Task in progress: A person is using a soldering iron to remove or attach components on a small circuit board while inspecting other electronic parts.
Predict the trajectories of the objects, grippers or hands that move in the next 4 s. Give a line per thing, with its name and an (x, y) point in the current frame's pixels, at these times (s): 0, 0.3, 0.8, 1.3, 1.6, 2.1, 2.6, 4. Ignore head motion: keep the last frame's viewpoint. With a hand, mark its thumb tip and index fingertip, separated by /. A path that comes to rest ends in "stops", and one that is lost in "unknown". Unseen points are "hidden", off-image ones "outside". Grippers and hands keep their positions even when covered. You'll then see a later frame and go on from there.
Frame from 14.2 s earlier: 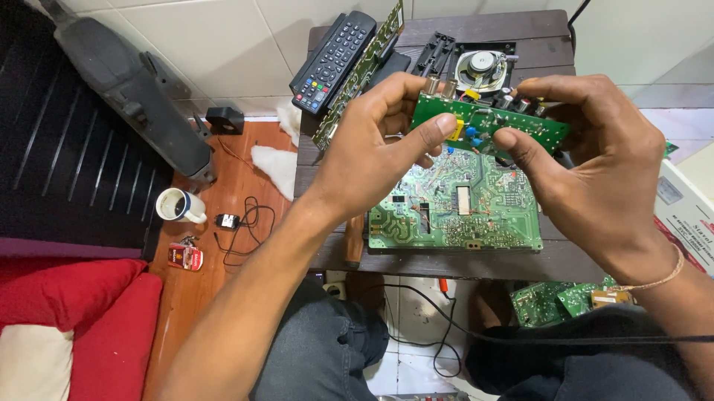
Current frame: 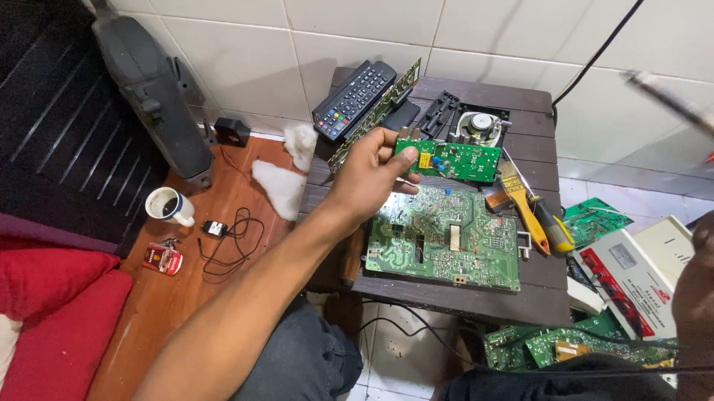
small green circuit board: (448, 159) (455, 161) (461, 157) (467, 157) stops
orange-handled soldering iron: (686, 109) (643, 186) (595, 195) (593, 198) (596, 202) (599, 204) (603, 203) (600, 218)
left hand: (412, 153)/(412, 148) (418, 153)/(419, 146) (422, 150)/(423, 143) (429, 151)/(429, 145) (431, 150)/(431, 144) (432, 151)/(433, 143) (433, 150)/(433, 144) (429, 145)/(432, 142)
right hand: outside/(696, 239) (713, 219)/(691, 181) (681, 195)/(641, 190) (674, 200)/(639, 194) (680, 208)/(645, 198) (683, 215)/(647, 199) (685, 218)/(652, 199) (678, 233)/(649, 220)

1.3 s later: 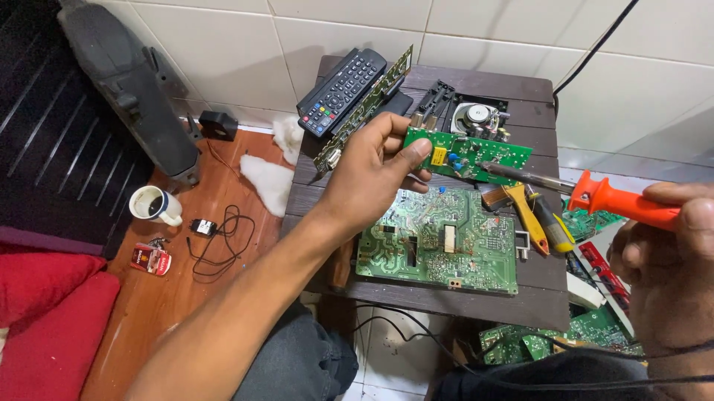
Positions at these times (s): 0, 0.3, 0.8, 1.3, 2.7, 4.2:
orange-handled soldering iron: (606, 197) (609, 201) (612, 204) (617, 203) (612, 218) (640, 208)
right hand: (699, 202)/(657, 193) (705, 210)/(664, 198) (709, 218)/(667, 199) (711, 222)/(672, 199) (700, 237)/(667, 221) outside/(698, 209)

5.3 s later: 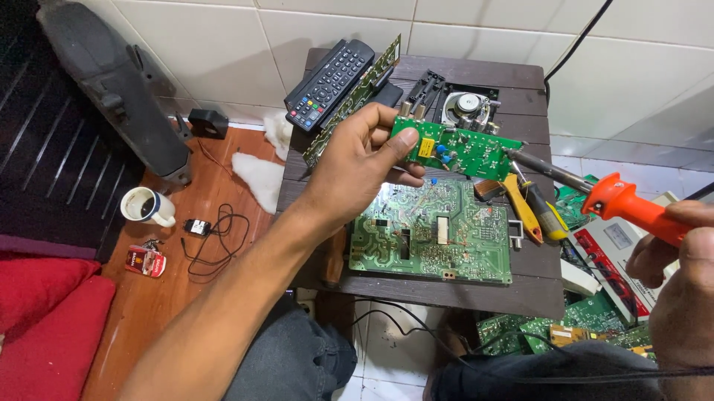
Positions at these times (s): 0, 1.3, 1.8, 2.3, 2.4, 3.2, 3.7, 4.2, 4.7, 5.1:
orange-handled soldering iron: (619, 202) (600, 207) (599, 209) (595, 210) (593, 211) (579, 211) (587, 206) (583, 206) (588, 209) (588, 210)
left hand: (412, 136)/(415, 129) (415, 142)/(415, 135) (418, 145)/(417, 133) (420, 147)/(417, 133) (420, 147)/(417, 133) (408, 137)/(410, 127) (403, 131)/(403, 121) stops
right hand: (703, 228)/(676, 202) (671, 244)/(651, 212) (663, 244)/(645, 216) (648, 250)/(640, 219) (639, 251)/(638, 219) (605, 264)/(592, 234) (628, 258)/(627, 227) (622, 259)/(623, 228) (631, 266)/(629, 228) (631, 262)/(626, 227)

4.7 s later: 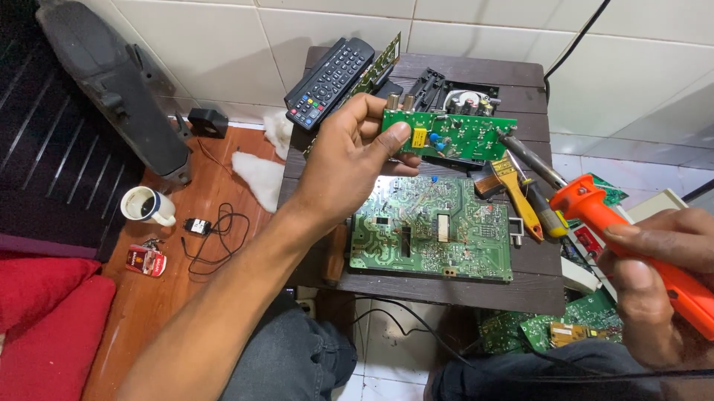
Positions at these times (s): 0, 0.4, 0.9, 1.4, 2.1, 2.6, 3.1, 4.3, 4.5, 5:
small green circuit board: (448, 135) (449, 135) (453, 138) (457, 137) (458, 136) (460, 135) (455, 121) (454, 131) stops
orange-handled soldering iron: (589, 207) (589, 208) (592, 205) (597, 200) (608, 190) (621, 184) (629, 180) (609, 193) (609, 194) (597, 197)
left hand: (402, 130)/(405, 119) (403, 131)/(404, 121) (410, 134)/(412, 124) (414, 140)/(413, 123) (416, 142)/(416, 126) (417, 142)/(415, 125) (409, 131)/(407, 116) (407, 136)/(405, 121) stops
right hand: (632, 264)/(629, 226) (632, 261)/(627, 225) (634, 253)/(631, 222) (651, 246)/(640, 214) (676, 229)/(659, 196) (688, 218)/(675, 192) (704, 213)/(681, 186) (669, 244)/(656, 206) (669, 244)/(653, 204) (641, 254)/(637, 215)

